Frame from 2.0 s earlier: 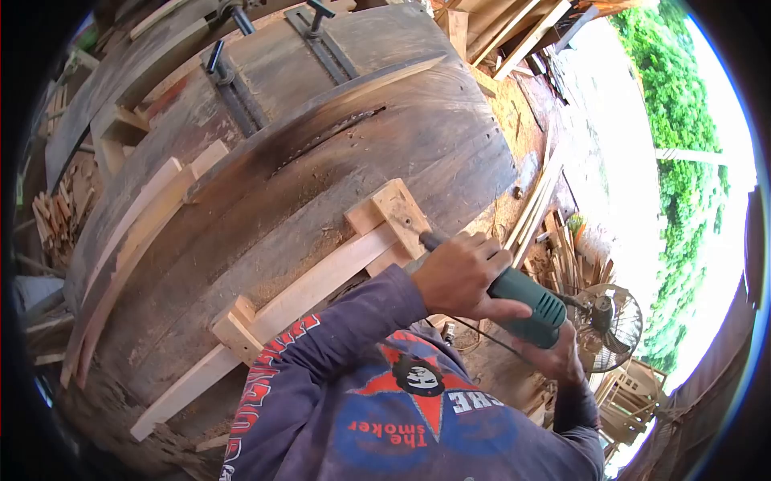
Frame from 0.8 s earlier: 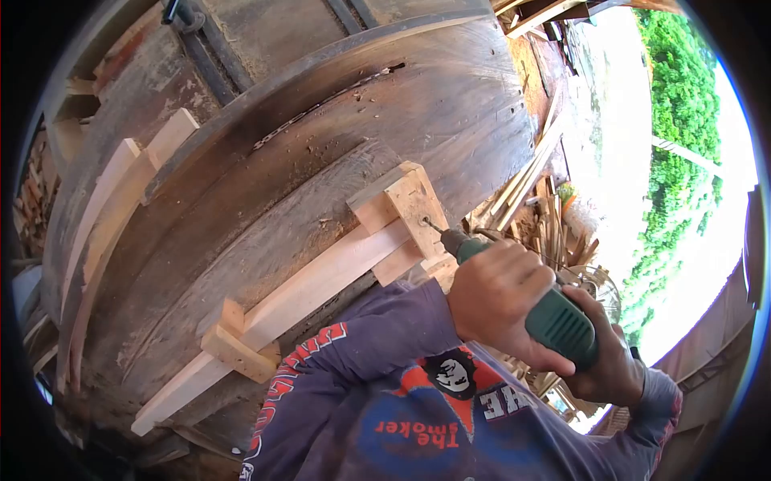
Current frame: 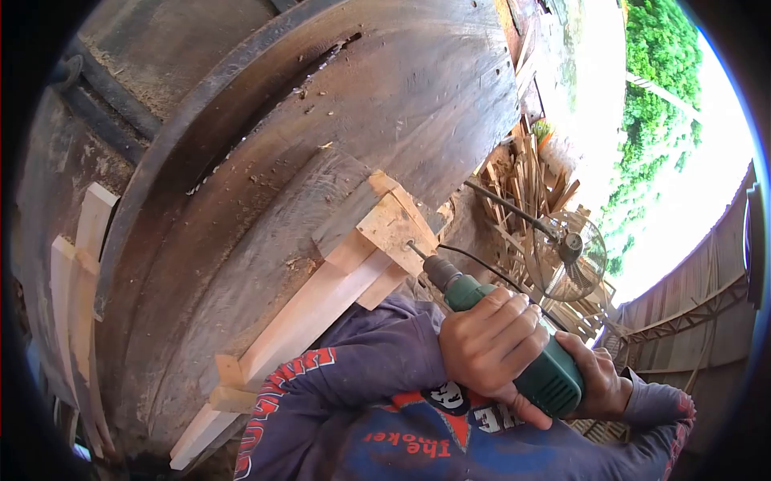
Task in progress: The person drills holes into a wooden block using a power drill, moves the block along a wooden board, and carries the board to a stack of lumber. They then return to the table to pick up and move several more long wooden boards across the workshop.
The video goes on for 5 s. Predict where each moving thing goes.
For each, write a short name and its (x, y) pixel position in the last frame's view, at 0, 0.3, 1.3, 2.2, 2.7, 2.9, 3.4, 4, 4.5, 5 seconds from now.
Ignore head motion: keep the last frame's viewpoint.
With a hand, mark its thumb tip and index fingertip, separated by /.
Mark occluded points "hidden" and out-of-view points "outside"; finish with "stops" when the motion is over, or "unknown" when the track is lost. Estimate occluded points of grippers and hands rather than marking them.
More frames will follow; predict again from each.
green power drill: (518, 349) (511, 345) (498, 330) (502, 333) (517, 342) (515, 339) (511, 366) (613, 439) outside outside
long pale wooden boards (stacked pair): (275, 349) (275, 349) (275, 349) (275, 349) (275, 349) (245, 360) (240, 363) (246, 355) (238, 335) (228, 375)
left hand: (539, 424)/(538, 325) (532, 416)/(528, 318) (522, 351)/(517, 308) (504, 376)/(510, 299) (377, 317)/(337, 299) (311, 325)/(283, 319) (310, 321)/(282, 320) (315, 318)/(281, 314) (233, 386)/(190, 384) (239, 394)/(216, 398)
right hand: (540, 409)/(561, 332) (542, 400)/(554, 329) (541, 375)/(541, 314) (537, 363)/(533, 304) (560, 341)/(541, 333) (547, 342)/(535, 328) (524, 378)/(524, 351) (595, 444)/(614, 425) outside outside

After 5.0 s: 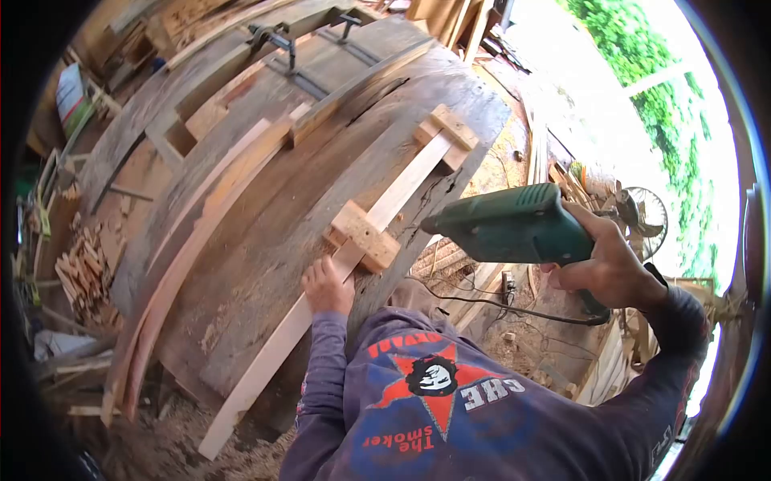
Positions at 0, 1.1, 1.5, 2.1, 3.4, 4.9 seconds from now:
green power drill: (512, 226) (426, 215) (409, 212) (411, 225) (410, 244) (391, 217)
long pale wooden boards (stacked pair): (341, 265) (338, 273) (339, 276) (343, 283) stops
left hand: (347, 273)/(327, 255) (349, 273)/(329, 254) (348, 274)/(328, 255) (439, 244)/(405, 184) (403, 215)/(403, 201) (423, 250)/(392, 198)
right hand: (555, 281)/(536, 213) (497, 247)/(467, 182) (487, 235)/(444, 171) (459, 263)/(422, 188) (454, 248)/(420, 203) (445, 234)/(399, 191)

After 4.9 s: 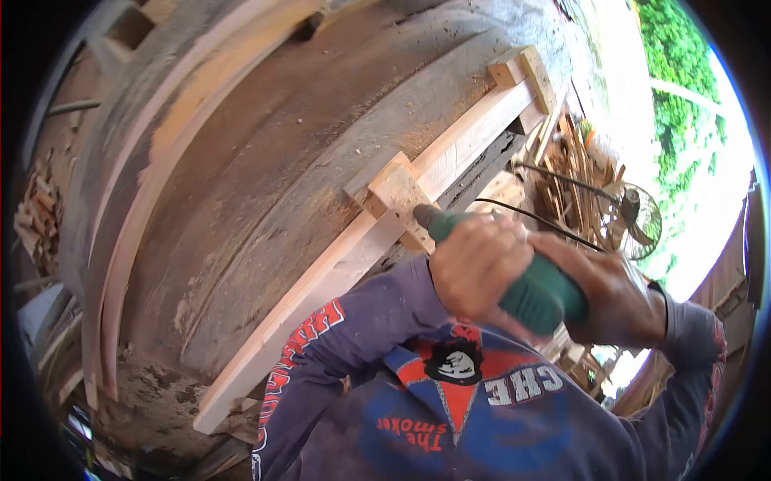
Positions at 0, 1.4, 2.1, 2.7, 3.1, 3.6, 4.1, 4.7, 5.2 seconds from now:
green power drill: (518, 277) (640, 209) (556, 68) (557, 53) (557, 50) (587, 98) (587, 98) hidden hidden
long pale wooden boards (stacked pair): (361, 247) (356, 228) (361, 209) (337, 242) (313, 269) (325, 265) (265, 324) (220, 440) outside
wooden jig block: (398, 198) (398, 198) (398, 198) (398, 198) (398, 198) (398, 198) (403, 186) (393, 183) hidden
left hand: (536, 328)/(527, 245) (363, 248)/(339, 238) (341, 279)/(316, 255) (340, 284)/(314, 250) (346, 275)/(325, 243) (342, 282)/(308, 278) (266, 358)/(237, 356) (223, 456)/(210, 456) outside
right hand: (560, 308)/(539, 236) (644, 262)/(638, 236) (561, 91)/(553, 83) (562, 69)/(546, 85) (554, 77)/(542, 86) (422, 243)/(472, 200) (402, 232)/(454, 187) (331, 169)/(375, 155) (125, 371)/(124, 372)

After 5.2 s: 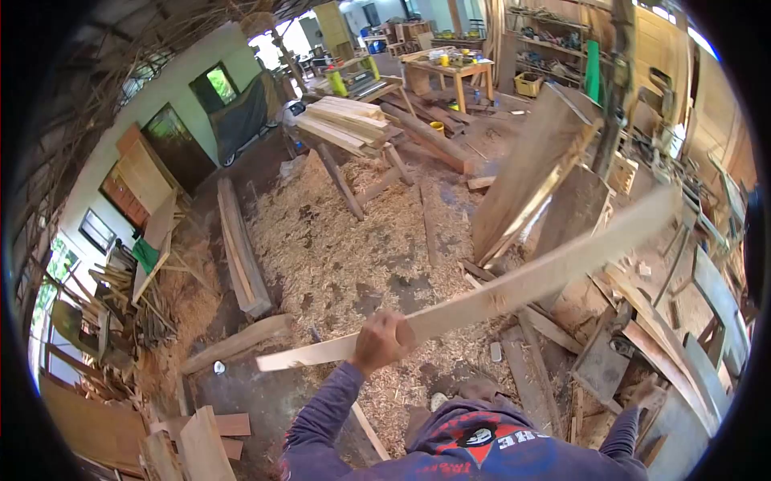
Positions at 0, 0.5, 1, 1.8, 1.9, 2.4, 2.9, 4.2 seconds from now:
long pale wooden boards (stacked pair): (458, 313) (283, 169) (320, 159) (331, 127) (328, 125) (331, 118) (350, 137) hidden
left hand: (418, 342)/(404, 318) (312, 182)/(307, 183) (304, 152)/(309, 160) (338, 122)/(339, 131) (336, 122)/(334, 129) (333, 115)/(330, 122) (335, 122)/(336, 123) (385, 240)/(389, 238)
right hand: (655, 373)/(669, 381) (387, 260)/(395, 226) (387, 171)/(386, 154) (353, 133)/(362, 135) (349, 127)/(356, 130) (344, 122)/(352, 118) (329, 149)/(345, 146) (315, 313)/(313, 320)

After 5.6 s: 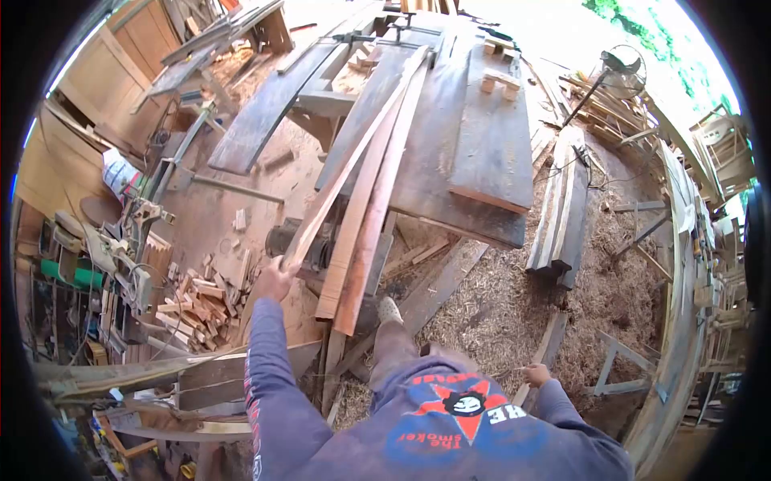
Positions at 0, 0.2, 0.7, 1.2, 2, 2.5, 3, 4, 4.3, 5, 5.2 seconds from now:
long pale wooden board: (355, 154) (352, 147) (354, 132) (364, 137) (372, 164) (371, 177) (363, 171) (459, 188) (470, 185) (497, 197) (493, 193)
long tan wooden board: (363, 192) (363, 192) (363, 192) (363, 192) (363, 192) hidden hidden (471, 205) (463, 202) (478, 210) (474, 206)
left hand: (302, 263)/(283, 257) (312, 242)/(314, 252) (327, 243)/(306, 232) (325, 259)/(324, 251) (337, 352)/(339, 353) (333, 311)/(314, 301) (346, 258)/(328, 264) (399, 340)/(380, 329) (435, 337)/(414, 325) (479, 346)/(459, 337) (466, 343)/(450, 339)
right hand: (520, 367)/(522, 367) (507, 354)/(509, 356) (428, 276)/(434, 267) (435, 262)/(440, 258) (357, 183)/(354, 196) (398, 175)/(400, 204) (428, 226)/(426, 243) (464, 191)/(445, 203) (470, 192)/(454, 206) (503, 202)/(488, 215) (494, 201)/(480, 214)

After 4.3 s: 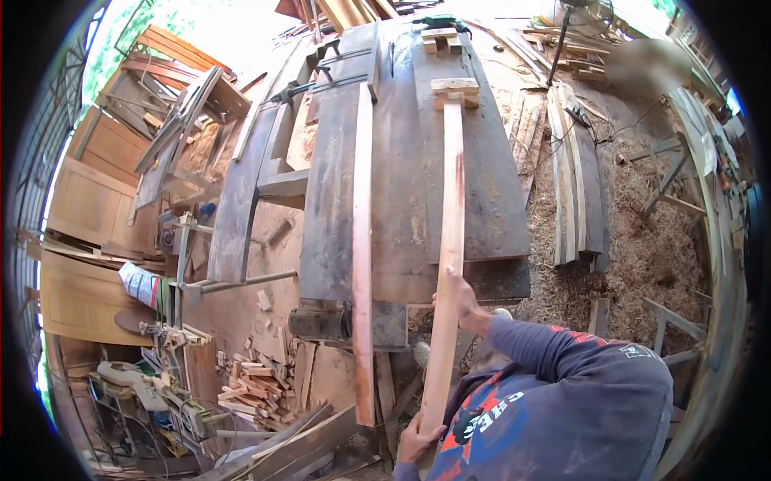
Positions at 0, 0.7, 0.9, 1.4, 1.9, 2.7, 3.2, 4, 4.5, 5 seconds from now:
long pale wooden board: (451, 253) (487, 253) (481, 248) (462, 238) (463, 252) (469, 255) (469, 214) (470, 177) (468, 156) (457, 153)
long tan wooden board: (455, 255) (476, 258) (472, 252) (445, 245) (453, 256) (463, 257) (466, 216) (458, 187) (459, 167) (460, 161)
left hand: (444, 424)/(426, 409) (492, 417)/(475, 407) (480, 416)/(468, 408) (460, 402)/(453, 405) (466, 369)/(456, 370) (477, 406)/(453, 403) (483, 329)/(462, 328) (489, 323)/(466, 322) (485, 271)/(465, 269) (487, 278)/(464, 274)
right hand: (452, 265)/(440, 282) (492, 264)/(480, 280) (482, 265)/(472, 279) (467, 253)/(454, 274) (504, 296)/(509, 311) (456, 338)/(458, 332) (496, 300)/(498, 303) (559, 254)/(557, 255) (562, 237)/(563, 233) (556, 199)/(557, 196)

